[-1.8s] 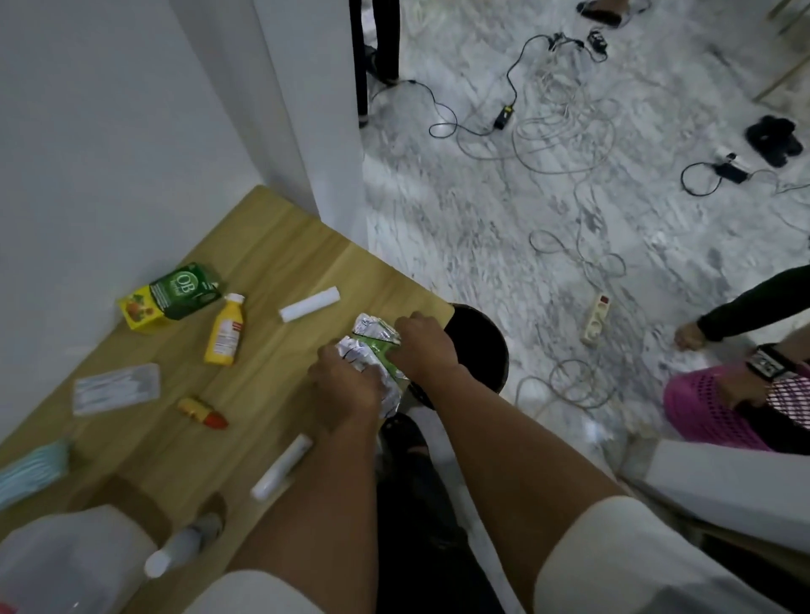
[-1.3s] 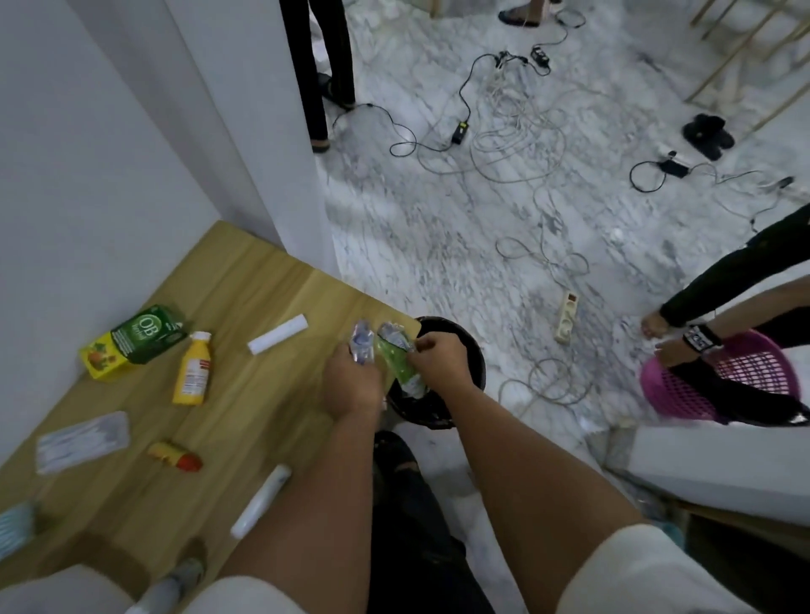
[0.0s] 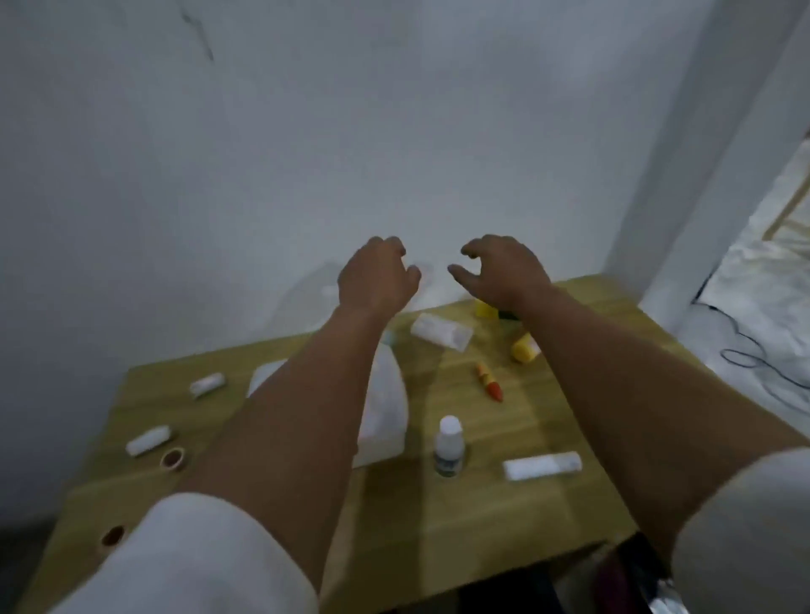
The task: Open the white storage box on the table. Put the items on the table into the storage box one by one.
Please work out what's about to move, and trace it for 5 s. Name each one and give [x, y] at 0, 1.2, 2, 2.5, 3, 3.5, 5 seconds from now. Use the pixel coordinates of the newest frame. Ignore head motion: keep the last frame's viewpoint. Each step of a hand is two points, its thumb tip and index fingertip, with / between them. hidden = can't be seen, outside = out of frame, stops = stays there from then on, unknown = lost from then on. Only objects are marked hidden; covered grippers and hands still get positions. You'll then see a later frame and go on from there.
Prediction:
white storage box with clear lid: [373, 408] [318, 418] [329, 426] [335, 439] [336, 436] [335, 433] [342, 430]
green and yellow carton: [491, 310] [491, 310] [491, 310] [491, 310] [491, 310] [496, 303] [374, 399]
left hand: [415, 264]/[402, 249] [317, 491]/[247, 413] [300, 480]/[227, 412] [308, 493]/[243, 424] [318, 488]/[245, 419] [330, 484]/[264, 414] [323, 480]/[274, 419]
right hand: [449, 267]/[464, 252] [355, 469]/[326, 409] [302, 301]/[323, 306] [338, 286]/[374, 296] [425, 292]/[452, 318] [512, 328]/[513, 301] [379, 414]/[373, 365]

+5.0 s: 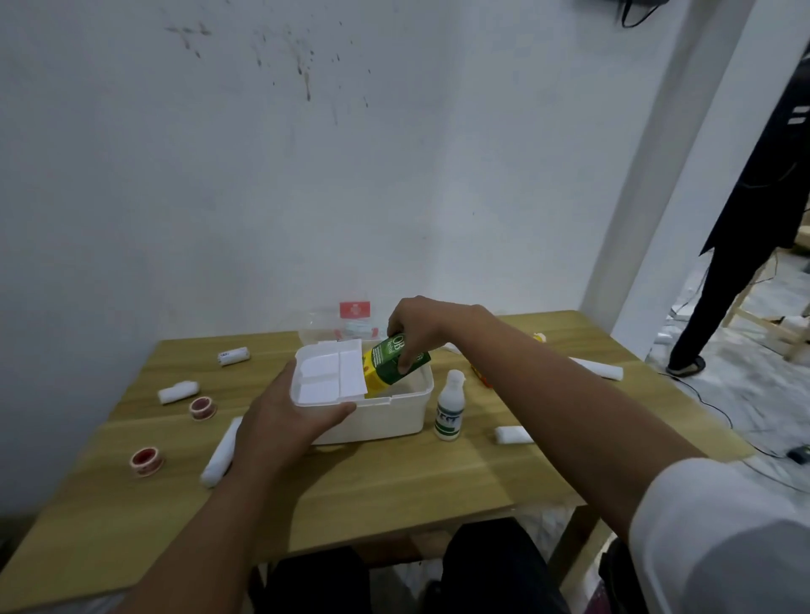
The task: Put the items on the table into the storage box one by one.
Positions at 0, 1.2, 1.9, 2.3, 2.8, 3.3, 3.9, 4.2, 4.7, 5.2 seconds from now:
green and yellow carton: [394, 361] [377, 378] [389, 378] stops
clear flat plastic packet: [439, 337] [439, 337] [440, 333] [440, 329] [398, 336] [381, 367] [377, 368] [383, 368] stops
light blue pack of face masks: [359, 330] [359, 330] [359, 330] [359, 330] [359, 330] [359, 330] [359, 330] [359, 330] [376, 323] [409, 325]
right hand: [399, 369]/[394, 335] [375, 390]/[372, 364] [451, 341]/[459, 321] [451, 344]/[460, 328] [425, 346]/[418, 314] [390, 383]/[383, 347] [370, 358]/[374, 339] [431, 330]/[431, 319] [389, 346]/[390, 330] [427, 336]/[429, 324]

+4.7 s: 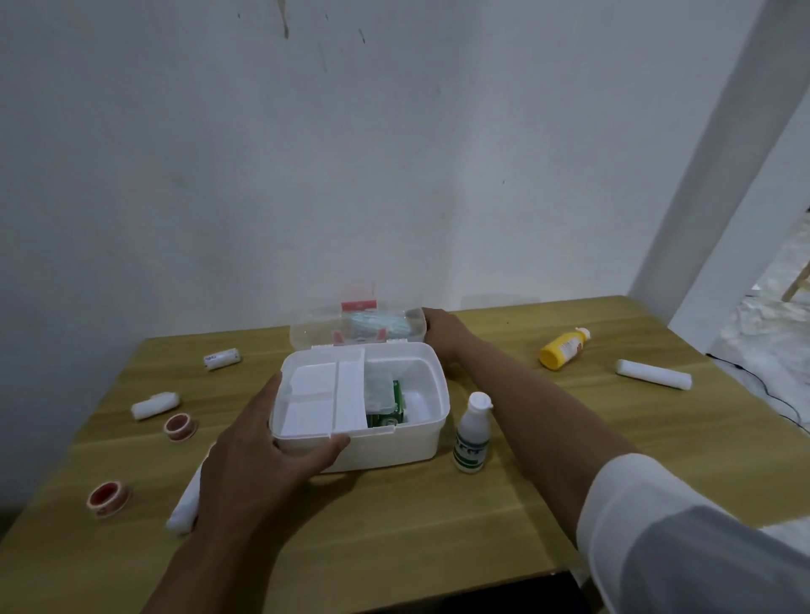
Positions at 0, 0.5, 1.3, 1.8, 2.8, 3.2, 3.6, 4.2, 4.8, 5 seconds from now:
light blue pack of face masks: [382, 324] [422, 328] [428, 392] [422, 415] hidden hidden hidden hidden hidden hidden
white bottle with green label: [472, 433] [472, 433] [472, 433] [472, 433] [472, 433] [472, 433] [472, 435] [428, 330] [423, 367] [425, 375]
left hand: [345, 444]/[286, 362] [347, 440]/[291, 364] [368, 424]/[321, 363] [370, 424]/[314, 362] [368, 424]/[314, 361] [367, 423]/[311, 363] [369, 427]/[312, 363] [366, 424]/[317, 359] stops
right hand: [400, 347]/[402, 327] [445, 335]/[448, 320] [464, 350]/[448, 336] [440, 382]/[434, 360] [392, 405]/[390, 393] [413, 365]/[422, 361] [487, 422]/[478, 398] [424, 311]/[430, 299] [419, 348]/[423, 328] [416, 355]/[424, 333]

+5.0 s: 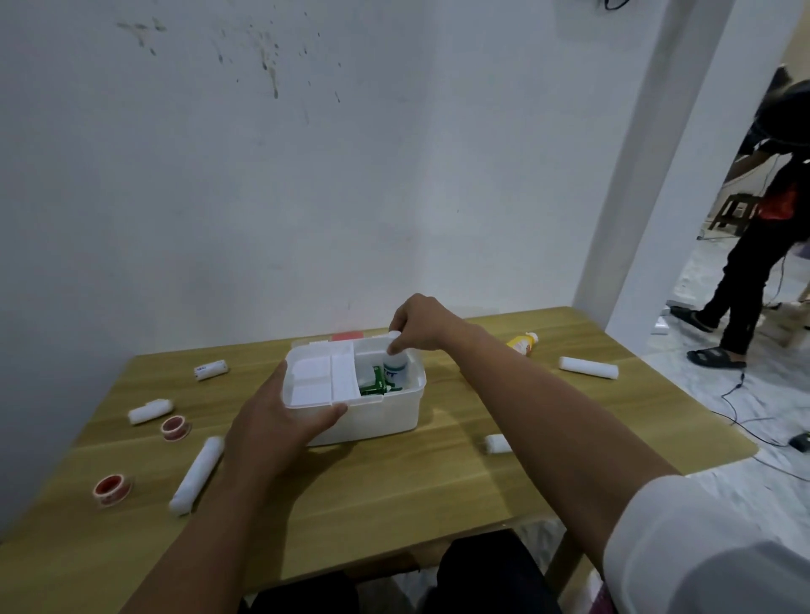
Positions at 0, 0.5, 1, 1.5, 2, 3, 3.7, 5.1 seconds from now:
yellow bottle with white cap: [521, 343] [511, 349] [493, 340] [415, 317] [400, 364] [401, 371] stops
small orange bottle with red cap: [474, 378] [474, 378] [474, 378] [474, 378] [470, 373] [462, 363] [379, 358] hidden
white bandage roll: [497, 443] [497, 443] [497, 443] [497, 443] [497, 443] [497, 443] [497, 443] [524, 448]
right hand: [388, 354]/[394, 337] [519, 332]/[521, 336] [483, 330]/[496, 326] [406, 321]/[413, 298] [396, 383]/[398, 348] [456, 361]/[476, 366] [379, 356]/[381, 335] [520, 456]/[511, 435]

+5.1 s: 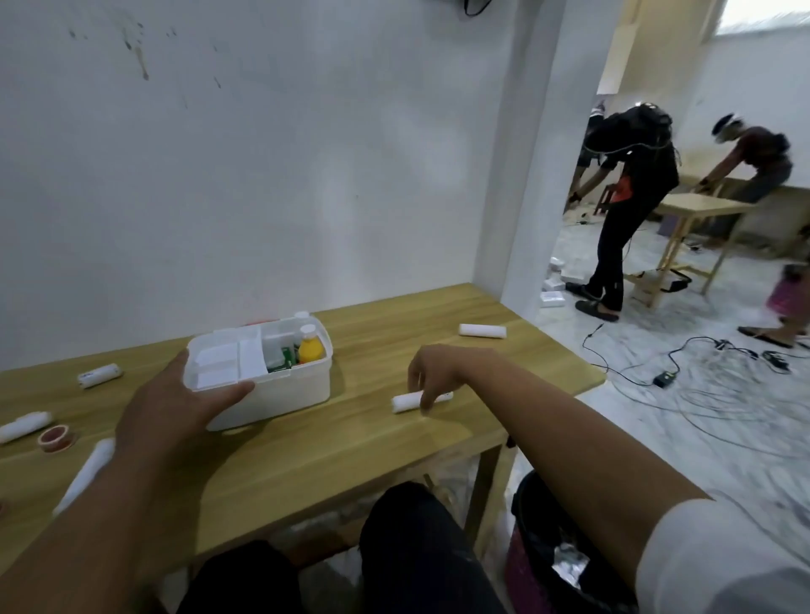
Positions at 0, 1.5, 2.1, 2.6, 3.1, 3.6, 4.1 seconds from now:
white bandage roll: [421, 399] [379, 281] [308, 313] [302, 326] [308, 326] [307, 336] [309, 340]
white bandage roll: [482, 330] [388, 279] [321, 307] [317, 324] [321, 326] [324, 333] hidden
left hand: [257, 385]/[205, 351] [261, 377]/[221, 341] [258, 378]/[213, 345] stops
right hand: [423, 410]/[416, 394] [378, 294]/[383, 274] [305, 318]/[322, 278] [297, 339]/[314, 307] [307, 336]/[308, 296] [302, 343]/[313, 316] [308, 342]/[307, 337]

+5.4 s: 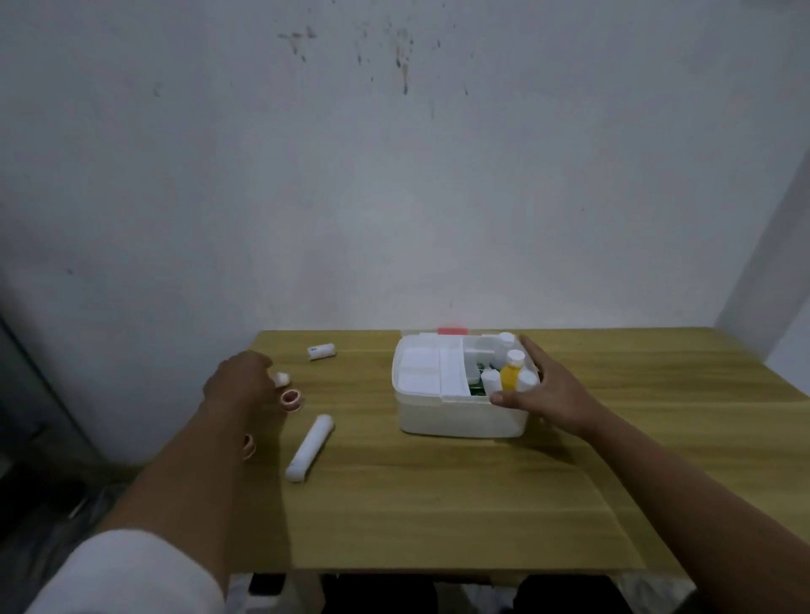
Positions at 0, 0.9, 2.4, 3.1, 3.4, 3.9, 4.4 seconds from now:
short white gauze roll: [278, 380] [331, 354] [428, 354] [422, 359] stops
small white gauze roll with label: [321, 351] [331, 344] [430, 345] [423, 350] stops
long white bandage roll: [310, 447] [310, 447] hidden [310, 453] [339, 370] [451, 358] [454, 365]
left hand: [290, 379]/[269, 366] [334, 354]/[327, 339] [433, 358]/[419, 343] [328, 438]/[302, 431] [353, 372]/[332, 370] [461, 345]/[439, 336] [394, 335]/[390, 336]

